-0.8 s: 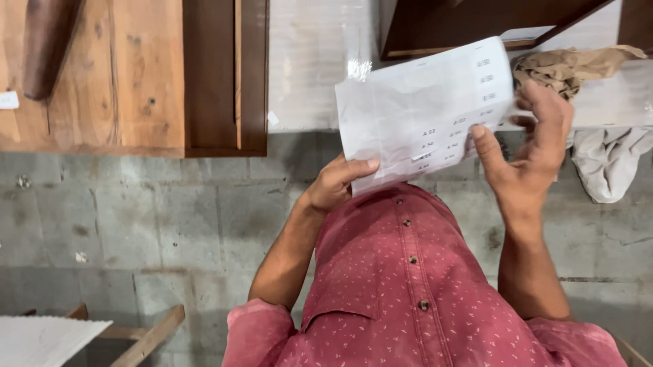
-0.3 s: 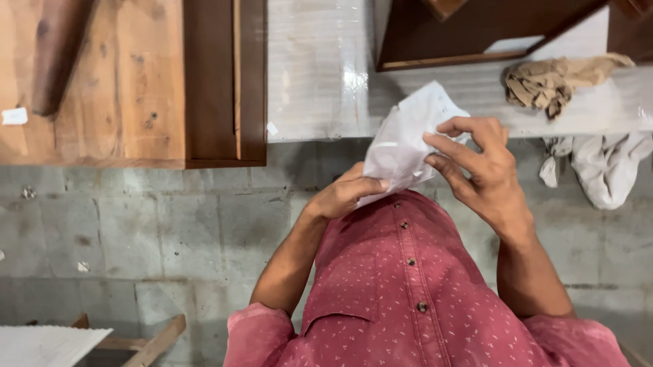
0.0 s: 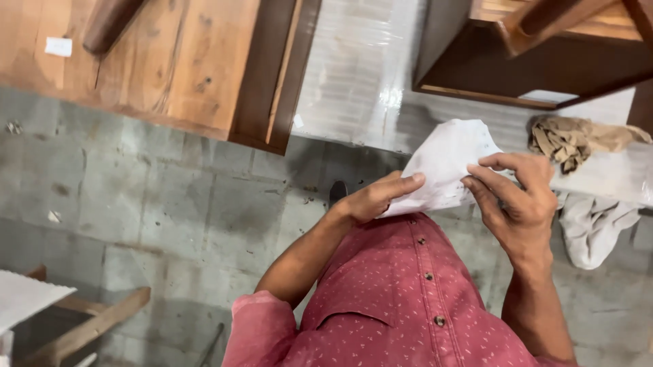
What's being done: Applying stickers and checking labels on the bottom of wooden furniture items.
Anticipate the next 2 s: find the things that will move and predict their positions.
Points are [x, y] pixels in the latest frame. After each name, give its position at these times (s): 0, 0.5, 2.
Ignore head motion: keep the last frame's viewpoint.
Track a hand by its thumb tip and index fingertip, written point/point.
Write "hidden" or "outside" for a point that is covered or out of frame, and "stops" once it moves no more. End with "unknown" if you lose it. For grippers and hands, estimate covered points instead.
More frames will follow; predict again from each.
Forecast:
white sticker label sheet: [445, 166] [407, 157] [472, 106]
left hand: [418, 176]/[442, 187] [380, 155]/[413, 168] [446, 82]/[555, 43]
right hand: [465, 181]/[473, 168] [430, 166]/[435, 164] [488, 68]/[487, 46]

